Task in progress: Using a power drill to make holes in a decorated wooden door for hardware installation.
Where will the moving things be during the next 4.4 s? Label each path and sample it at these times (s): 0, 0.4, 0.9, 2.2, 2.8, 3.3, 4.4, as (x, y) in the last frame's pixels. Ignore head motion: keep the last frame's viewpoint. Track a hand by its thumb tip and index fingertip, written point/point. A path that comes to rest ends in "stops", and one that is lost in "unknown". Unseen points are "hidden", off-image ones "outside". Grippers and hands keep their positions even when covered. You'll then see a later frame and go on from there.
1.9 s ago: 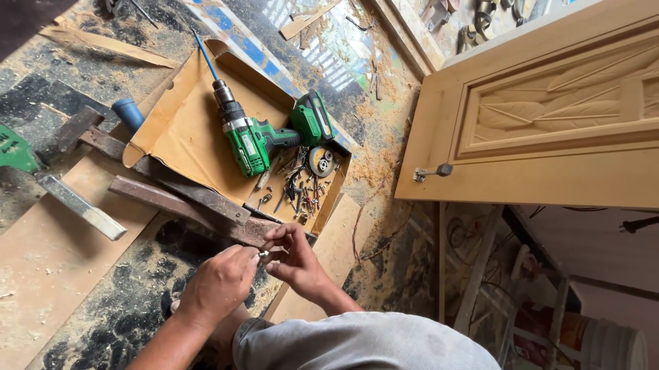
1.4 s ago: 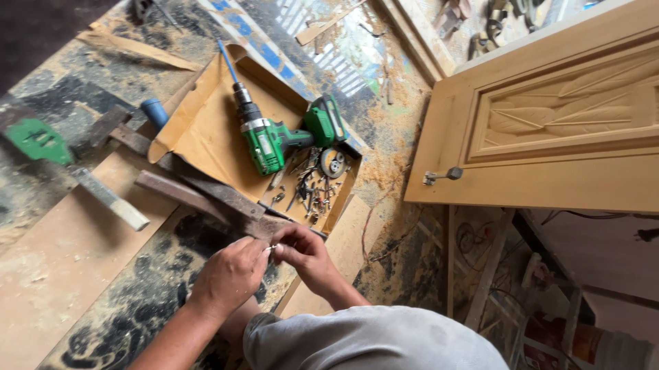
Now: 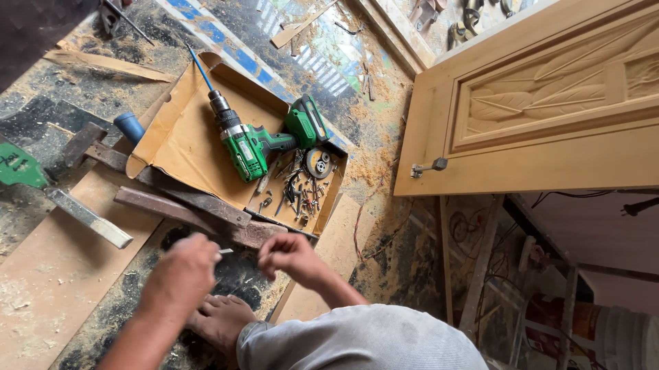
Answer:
small round grinding disc: (318, 162) (318, 162) (318, 162) (319, 170) (312, 204) (312, 204) hidden
silver screw: (226, 251) (193, 236) hidden hidden hidden hidden hidden
left hand: (210, 258)/(213, 259) (186, 248)/(188, 233) (202, 245)/(210, 237) (191, 253)/(196, 247) (195, 250)/(198, 243) (170, 239)/(181, 227) outside
right hand: (263, 262)/(264, 260) (312, 190)/(312, 190) (299, 257)/(293, 250) (322, 169)/(325, 155) (323, 175)/(321, 157) (338, 182)/(337, 177) outside

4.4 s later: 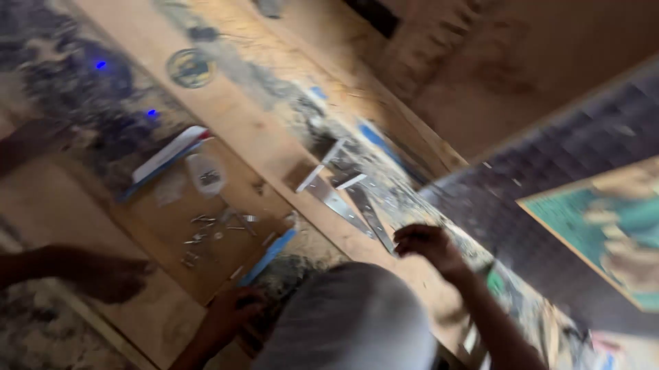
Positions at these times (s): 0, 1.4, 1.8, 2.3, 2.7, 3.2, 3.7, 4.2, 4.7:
silver screw: hidden (247, 279) (251, 272) (265, 268) (270, 266) (266, 267) hidden hidden hidden
left hand: (257, 303)/(258, 301) (209, 278)/(213, 265) (239, 275)/(240, 268) (257, 272)/(257, 264) (263, 272)/(264, 259) (258, 272)/(257, 262) (215, 279)/(217, 274) (208, 272)/(212, 260) (226, 283)/(230, 271)
right hand: (405, 242)/(398, 236) (272, 276)/(272, 274) (266, 270)/(267, 279) (277, 262)/(277, 272) (274, 265)/(271, 256) (274, 254)/(261, 257) (263, 268)/(263, 272) (271, 268)/(268, 267) (268, 271)/(264, 276)

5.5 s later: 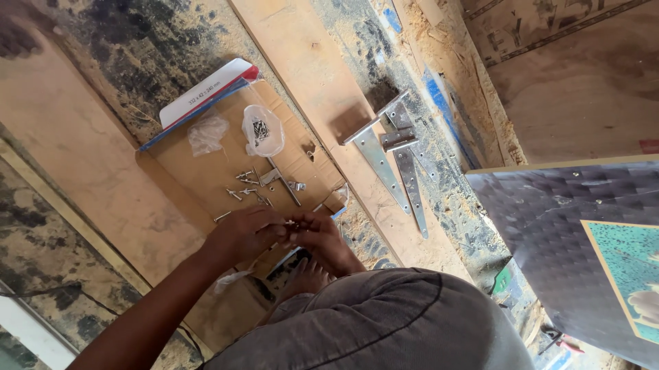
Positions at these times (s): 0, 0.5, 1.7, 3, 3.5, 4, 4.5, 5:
silver screw: hidden hidden hidden (257, 210) (283, 217) (285, 214) (284, 214) hidden
left hand: (283, 233)/(281, 224) (280, 236)/(280, 228) (274, 234)/(277, 221) (253, 215)/(257, 197) (279, 218)/(282, 207) (280, 216)/(283, 207) (278, 221)/(279, 207) (239, 226)/(240, 217)

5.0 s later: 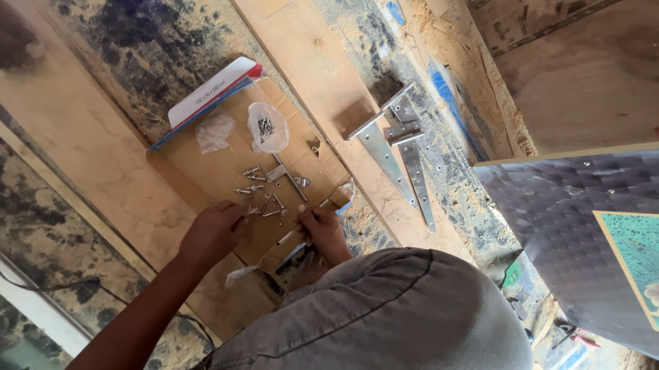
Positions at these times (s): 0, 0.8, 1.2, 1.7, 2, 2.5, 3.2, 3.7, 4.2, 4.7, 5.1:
silver screw: hidden (271, 195) (292, 208) (297, 212) (292, 211) (291, 212) (289, 211) hidden hidden hidden hidden
left hand: (246, 220)/(247, 211) (264, 199)/(269, 189) (289, 212)/(292, 210) (288, 214)/(292, 210) (287, 214)/(290, 208) (285, 214)/(286, 209) (279, 213)/(282, 209) (253, 211)/(253, 200) (267, 198)/(269, 189) (299, 204)/(301, 198) (299, 206)/(299, 198)
right hand: (300, 208)/(297, 224) (297, 209)/(292, 218) (307, 204)/(292, 214) (305, 220)/(290, 205) (300, 219)/(288, 205) (297, 220)/(288, 207) (300, 209)/(285, 203) (299, 210)/(294, 210) (308, 208)/(302, 209) (316, 196)/(303, 207) (316, 200)/(304, 199)

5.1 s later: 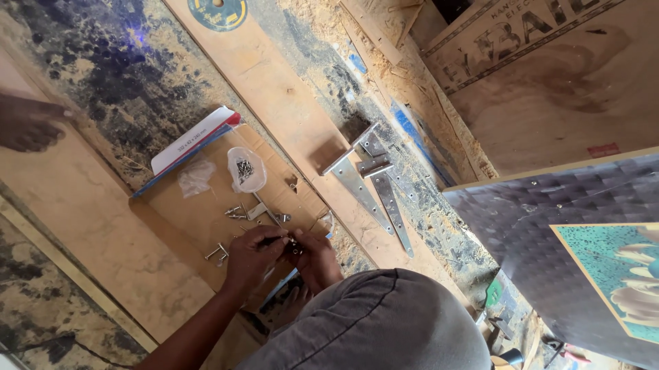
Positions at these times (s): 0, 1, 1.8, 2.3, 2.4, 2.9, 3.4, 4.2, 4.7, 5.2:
silver screw: (289, 238) (287, 239) (270, 237) (225, 246) hidden hidden hidden hidden hidden hidden
silver screw: hidden hidden hidden hidden hidden hidden (290, 235) (287, 238) (281, 237) (275, 241)
left hand: (283, 241)/(283, 233) (279, 240)/(279, 233) (261, 240)/(261, 232) (231, 249)/(231, 238) (239, 236)/(238, 223) (242, 226)/(246, 210) (282, 239)/(286, 232) (277, 241)/(279, 231) (275, 243)/(277, 233) (268, 245)/(268, 236)
right hand: (299, 234)/(288, 234) (293, 248)/(283, 234) (290, 245)/(283, 237) (294, 241)/(287, 236) (294, 241)/(287, 237) (294, 241)/(287, 239) (302, 227)/(287, 233) (299, 233)/(281, 228) (292, 242)/(280, 230) (286, 242)/(278, 237)

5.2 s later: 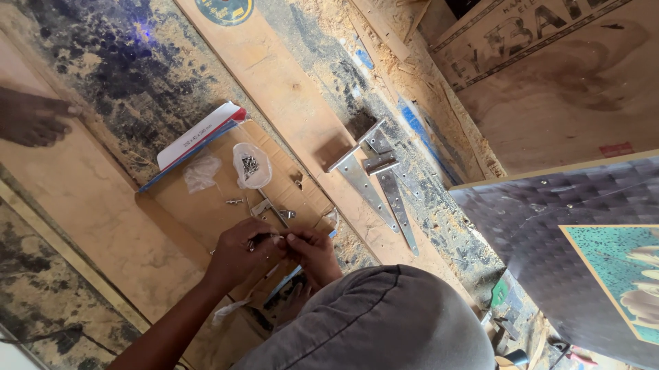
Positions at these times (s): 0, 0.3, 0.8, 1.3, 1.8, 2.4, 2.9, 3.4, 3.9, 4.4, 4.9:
left hand: (273, 241)/(273, 231) (247, 238)/(247, 231) (240, 211)/(245, 199) (292, 228)/(297, 220) (294, 233)/(297, 224) (293, 233)/(296, 223) (290, 235)/(290, 225) (257, 239)/(255, 232) (232, 237)/(230, 228) (242, 234)/(242, 224) (307, 201)/(309, 192)
right hand: (291, 238)/(283, 232) (294, 237)/(289, 235) (295, 236)/(289, 235) (313, 216)/(296, 222) (308, 232)/(297, 219) (308, 236)/(296, 221) (311, 226)/(292, 222) (301, 239)/(294, 234) (284, 243)/(278, 236) (273, 247)/(260, 238) (358, 188)/(361, 180)

